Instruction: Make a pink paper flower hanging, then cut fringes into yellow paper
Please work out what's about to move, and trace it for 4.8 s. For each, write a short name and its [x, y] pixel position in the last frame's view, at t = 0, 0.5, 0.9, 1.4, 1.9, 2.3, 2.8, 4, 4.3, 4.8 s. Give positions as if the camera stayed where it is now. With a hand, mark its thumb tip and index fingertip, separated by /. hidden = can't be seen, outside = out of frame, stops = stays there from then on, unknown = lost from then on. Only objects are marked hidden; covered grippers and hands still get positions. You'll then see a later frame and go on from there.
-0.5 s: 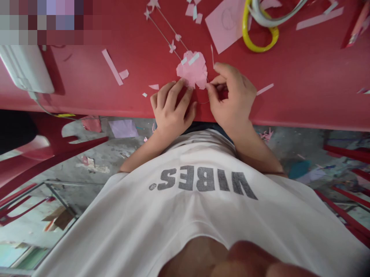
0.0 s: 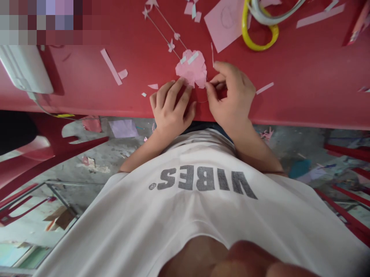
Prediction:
white tape strip: [213, 54] [213, 53] [213, 52] [215, 58] [208, 69] [203, 74] [202, 75] [202, 75] stops
left hand: [194, 105]/[190, 89] [193, 105]/[190, 88] [194, 106]/[190, 87] [193, 105]/[188, 85] [194, 104]/[192, 83] [195, 102]/[197, 78] [196, 103]/[198, 80] [194, 102]/[198, 80] [195, 102]/[199, 81] [198, 98]/[197, 84]
right hand: [209, 84]/[208, 68] [210, 86]/[209, 67] [206, 86]/[207, 66] [217, 78]/[216, 70] [219, 62]/[216, 70] [218, 71]/[210, 71] [217, 71]/[209, 74] [215, 76]/[208, 74] [214, 77]/[208, 74] [211, 76]/[207, 74]

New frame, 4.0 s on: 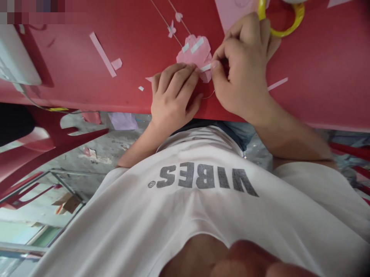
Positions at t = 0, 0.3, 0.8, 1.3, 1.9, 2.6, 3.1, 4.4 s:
left hand: [197, 98]/[202, 73] [198, 98]/[203, 74] [201, 93]/[200, 77] [205, 96]/[201, 80] [203, 91]/[203, 80] [199, 89]/[194, 78] [199, 90]/[196, 77] [199, 100]/[193, 66]
right hand: [221, 68]/[213, 66] [221, 70]/[214, 66] [217, 69]/[212, 66] [224, 64]/[219, 59] [231, 63]/[223, 61] [217, 77]/[207, 62] [210, 78]/[204, 63] [281, 39]/[278, 32]

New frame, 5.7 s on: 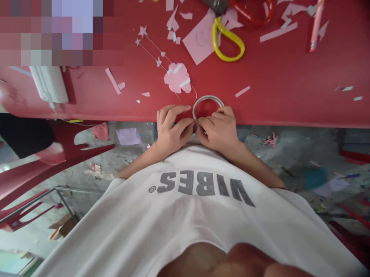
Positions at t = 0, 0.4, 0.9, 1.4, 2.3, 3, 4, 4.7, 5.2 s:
white tape roll: [209, 112] [215, 118] [250, 73] stops
short white tape strip: hidden [190, 122] [181, 106] [187, 107] [188, 117] [181, 110] [176, 90] stops
left hand: [191, 123]/[194, 122] [188, 123]/[186, 125] [173, 120]/[183, 106] [181, 131]/[189, 109] [178, 123]/[188, 110] [176, 113]/[177, 113] [173, 102]/[170, 91] stops
right hand: [197, 126]/[200, 130] [204, 134]/[209, 136] [224, 87]/[230, 76] [193, 110]/[188, 110] [187, 119]/[192, 117] [189, 112]/[187, 111] [173, 85]/[180, 87] [176, 87]/[179, 88] [177, 85]/[179, 87]

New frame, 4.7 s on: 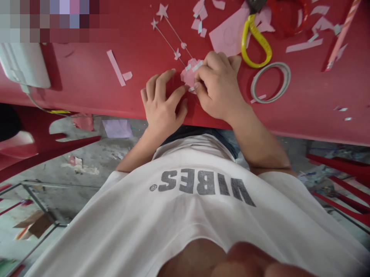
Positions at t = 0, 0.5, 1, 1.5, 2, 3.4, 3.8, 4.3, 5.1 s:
pink paper flower hanging with strings and stars: [193, 75] [193, 74] [193, 75] [194, 75] [196, 75] [202, 111] hidden hidden outside
left hand: [183, 103]/[186, 88] [183, 100]/[186, 88] [185, 103]/[188, 89] [184, 103]/[187, 88] [182, 100]/[189, 92] [166, 98]/[167, 82] unknown
right hand: [192, 85]/[194, 87] [194, 84]/[194, 86] [197, 85]/[192, 86] [189, 86]/[191, 86] [190, 80]/[197, 62] [213, 134]/[212, 138] unknown

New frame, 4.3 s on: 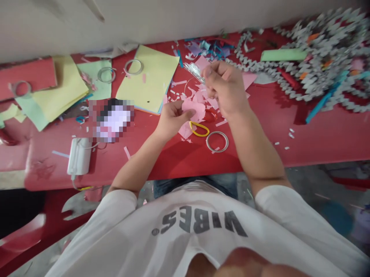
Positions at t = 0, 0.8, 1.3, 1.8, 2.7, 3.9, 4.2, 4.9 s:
pink paper flower hanging with strings and stars: [194, 109] [199, 122] [200, 125] [198, 122] [188, 112] [207, 96] [181, 74] [153, 65]
left hand: [199, 113]/[191, 116] [201, 124]/[194, 130] [204, 126]/[198, 131] [199, 121]/[195, 129] [191, 113]/[189, 115] [181, 111]/[182, 106] [164, 109]/[166, 108] [189, 124]/[192, 122]
right hand: [202, 71]/[203, 83] [202, 107]/[206, 113] [201, 104]/[205, 109] [199, 110]/[202, 114] [195, 116]/[199, 118] [210, 96]/[214, 98] [183, 70]/[189, 76] [200, 76]/[202, 81]

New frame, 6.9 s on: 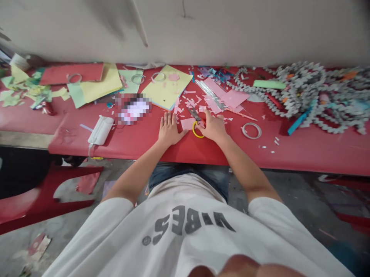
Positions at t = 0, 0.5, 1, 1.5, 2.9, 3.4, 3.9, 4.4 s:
scissors with yellow and red handles: [198, 120] [215, 112] [235, 103] [242, 98] stops
bunch of pink paper scraps: [188, 105] [190, 106] [201, 109] [199, 114] [206, 123] [216, 125] [202, 118] [193, 119]
left hand: [187, 131]/[174, 113] [190, 122]/[184, 108] [208, 115]/[207, 105] [203, 121]/[196, 104] [208, 135]/[204, 108] [216, 130]/[216, 124] [208, 112]/[201, 121] [191, 97]/[194, 105]

